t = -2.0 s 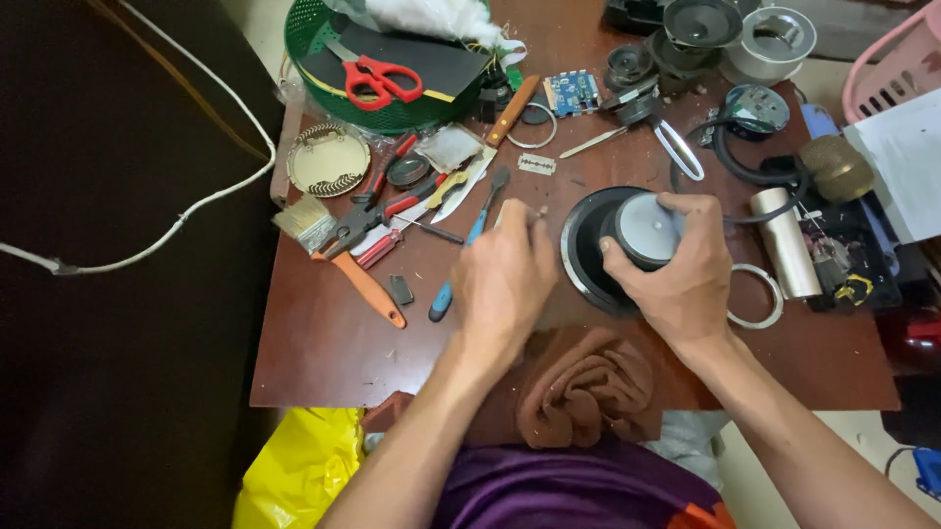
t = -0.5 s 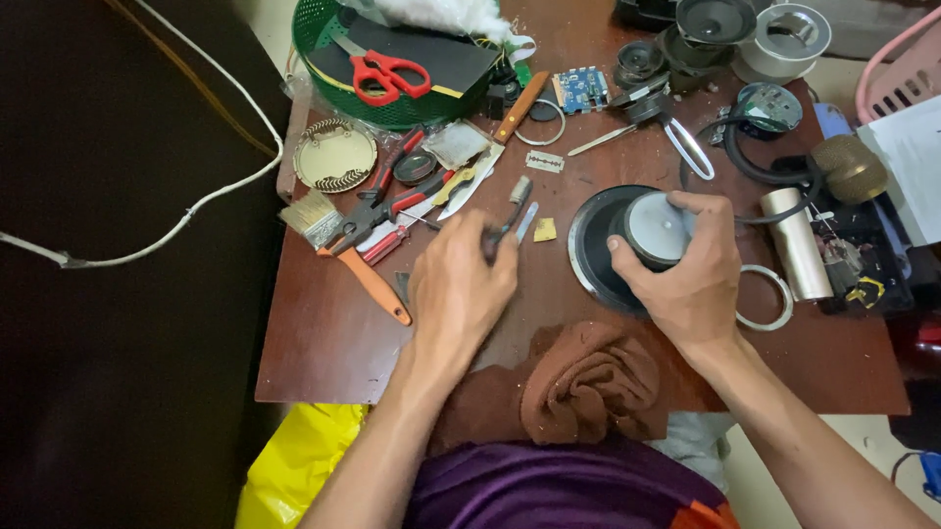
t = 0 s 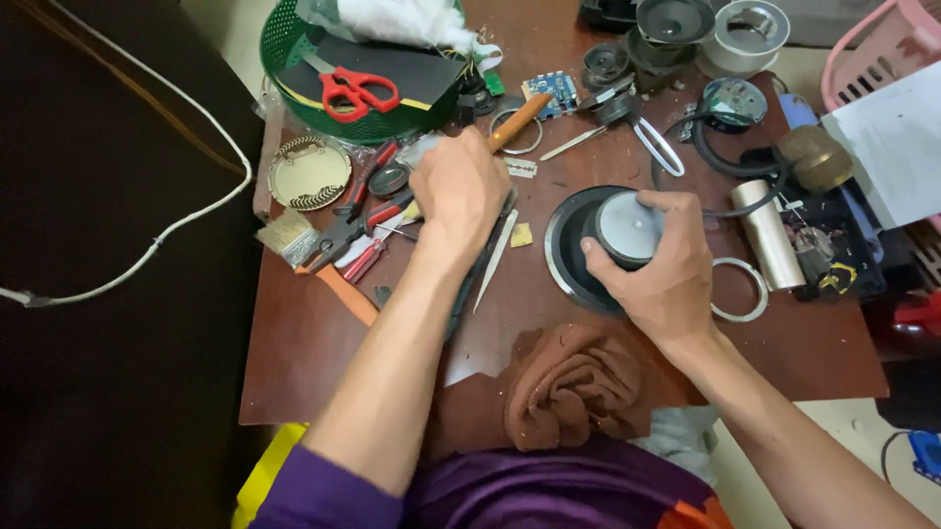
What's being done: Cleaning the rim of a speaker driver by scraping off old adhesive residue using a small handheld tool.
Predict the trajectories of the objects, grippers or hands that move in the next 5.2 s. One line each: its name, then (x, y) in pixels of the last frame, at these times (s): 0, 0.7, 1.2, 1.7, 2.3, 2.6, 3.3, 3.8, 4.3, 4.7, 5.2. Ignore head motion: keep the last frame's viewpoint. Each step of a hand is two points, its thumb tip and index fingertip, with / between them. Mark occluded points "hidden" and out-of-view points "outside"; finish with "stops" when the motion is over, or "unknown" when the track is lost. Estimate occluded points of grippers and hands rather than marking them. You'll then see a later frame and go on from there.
black speaker driver with silver magnet: (613, 244) (624, 235) (632, 233) (643, 231) (643, 230) (641, 233) (640, 232) (639, 232) (638, 232) (640, 234) (632, 243)
knife with wooden handle: (488, 144) (496, 295) (475, 294) (494, 299) (486, 287) (483, 283) (486, 288) (488, 290) (481, 277) stops
left hand: (488, 162)/(476, 161) (520, 246)/(503, 246) (544, 245)/(530, 246) (571, 242)/(560, 233) (558, 240)/(555, 233) (551, 234)/(549, 229) (565, 237)/(556, 235) (572, 236)/(552, 227) (552, 226)/(550, 223) (558, 227)/(554, 225) (553, 233)/(551, 238)
right hand: (587, 241)/(647, 196) (592, 233)/(664, 189) (592, 236)/(658, 202) (594, 237)/(644, 210) (594, 232)/(644, 211) (593, 234)/(645, 212) (589, 234)/(644, 211) (590, 231)/(641, 212) (592, 233)/(644, 212) (591, 237)/(642, 217) (591, 240)/(647, 220)

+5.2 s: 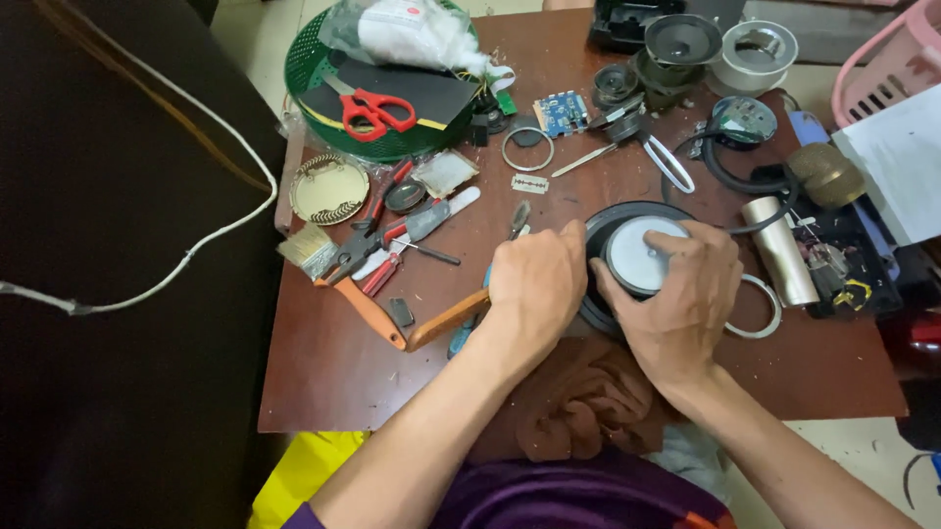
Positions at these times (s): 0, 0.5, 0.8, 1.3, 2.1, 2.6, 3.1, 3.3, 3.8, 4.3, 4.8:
black speaker driver with silver magnet: (641, 260) (642, 265) (636, 268) (635, 267) (633, 267) (634, 269) (631, 267) (634, 268) (635, 266) (624, 264) (601, 255)
knife with wooden handle: (493, 294) (499, 309) (489, 293) (488, 292) (488, 293) (490, 292) (490, 293) (492, 296) (497, 298) (472, 302) (484, 339)
left hand: (564, 250)/(562, 255) (569, 257)/(559, 259) (573, 242)/(560, 260) (571, 228)/(554, 260) (571, 228)/(549, 259) (568, 236)/(554, 265) (569, 227)/(550, 257) (572, 231)/(554, 260) (575, 251)/(556, 258) (549, 242)/(542, 254) (553, 295)/(557, 290)
right hand: (601, 257)/(656, 238) (599, 263)/(658, 243) (597, 262)/(658, 242) (597, 261)/(655, 240) (592, 261)/(655, 242) (592, 263)/(655, 242) (594, 263)/(652, 242) (594, 263)/(653, 243) (593, 262)/(649, 242) (597, 258)/(654, 230) (582, 280)/(571, 262)

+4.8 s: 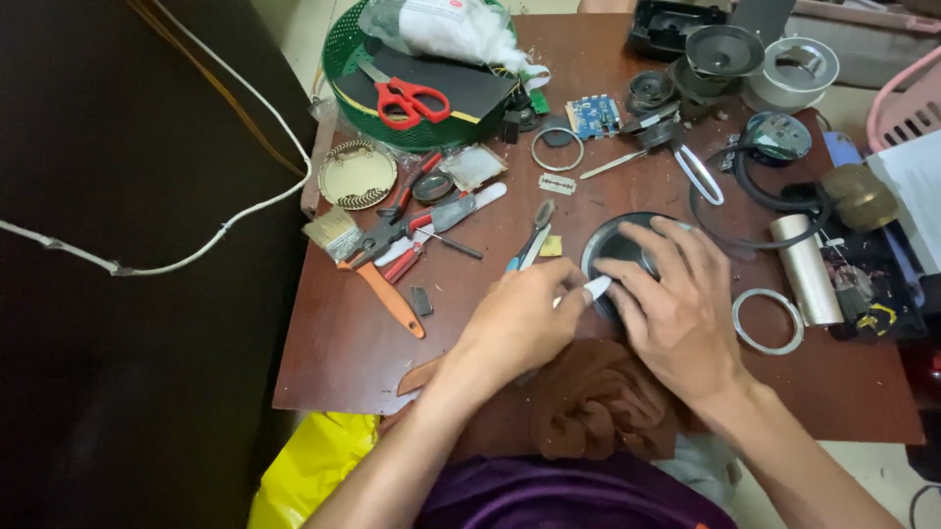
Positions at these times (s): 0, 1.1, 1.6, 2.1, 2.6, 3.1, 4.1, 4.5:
black speaker driver with silver magnet: (632, 257) (634, 277) (634, 277) (655, 271) stops
knife with wooden handle: (507, 332) (519, 298) (523, 311) (535, 327) (529, 287) (542, 265) (560, 279) (562, 281)
left hand: (581, 294)/(583, 289) (569, 333)/(592, 273) (610, 271)/(623, 263) (608, 288)/(607, 264) (581, 252)/(586, 250) (589, 250)/(585, 254) (589, 253)/(590, 262) (590, 249)/(591, 260)
right hand: (610, 281)/(600, 262) (636, 242)/(627, 264) (629, 250)/(624, 256) (630, 289)/(697, 203) (618, 283)/(696, 240) stops

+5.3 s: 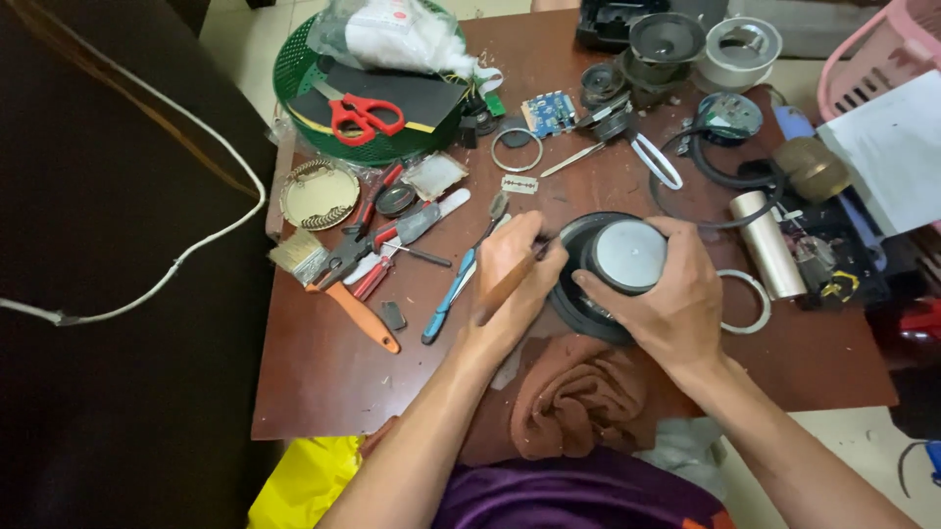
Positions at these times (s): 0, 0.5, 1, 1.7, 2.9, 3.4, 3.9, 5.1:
left hand: (547, 244)/(536, 257) (555, 239)/(542, 254) (559, 244)/(553, 243) (548, 238)/(547, 244) (556, 239)/(554, 239) (556, 239)/(553, 238) (552, 237)/(551, 240) (553, 240)/(548, 246)

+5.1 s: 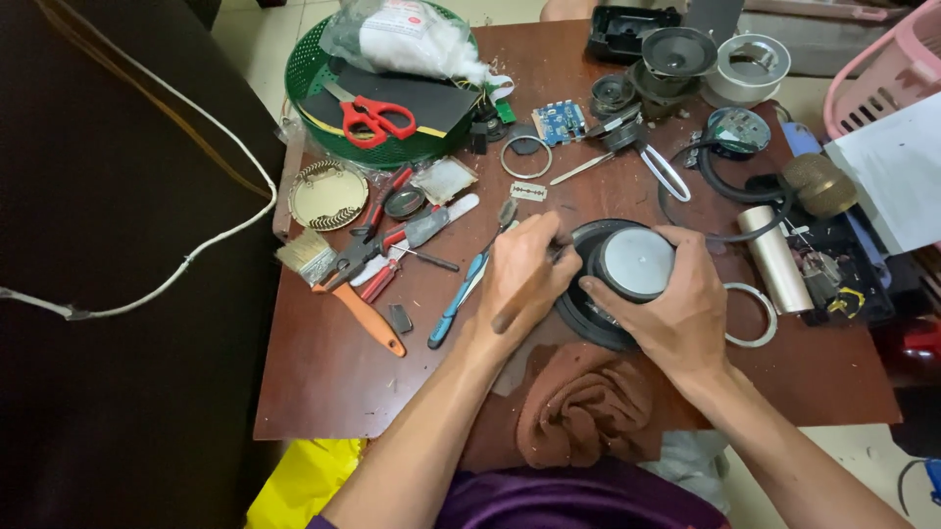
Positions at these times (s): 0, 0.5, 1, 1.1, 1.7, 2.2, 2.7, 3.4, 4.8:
knife with wooden handle: (532, 276) (532, 269) (538, 281) (535, 279) (542, 278) (532, 262) (525, 245) (531, 251) (537, 265)

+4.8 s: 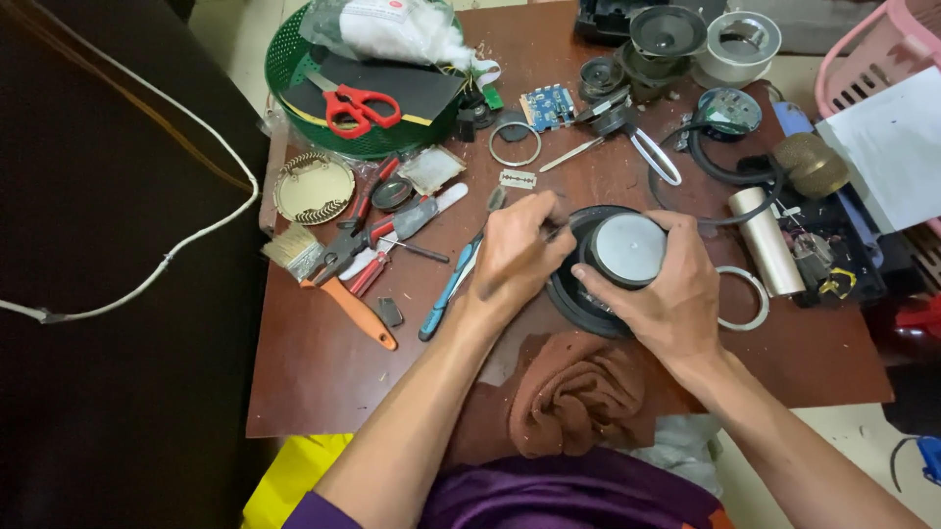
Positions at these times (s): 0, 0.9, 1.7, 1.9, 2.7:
knife with wooden handle: (526, 253) (522, 235) (526, 234) (527, 242) (525, 241)

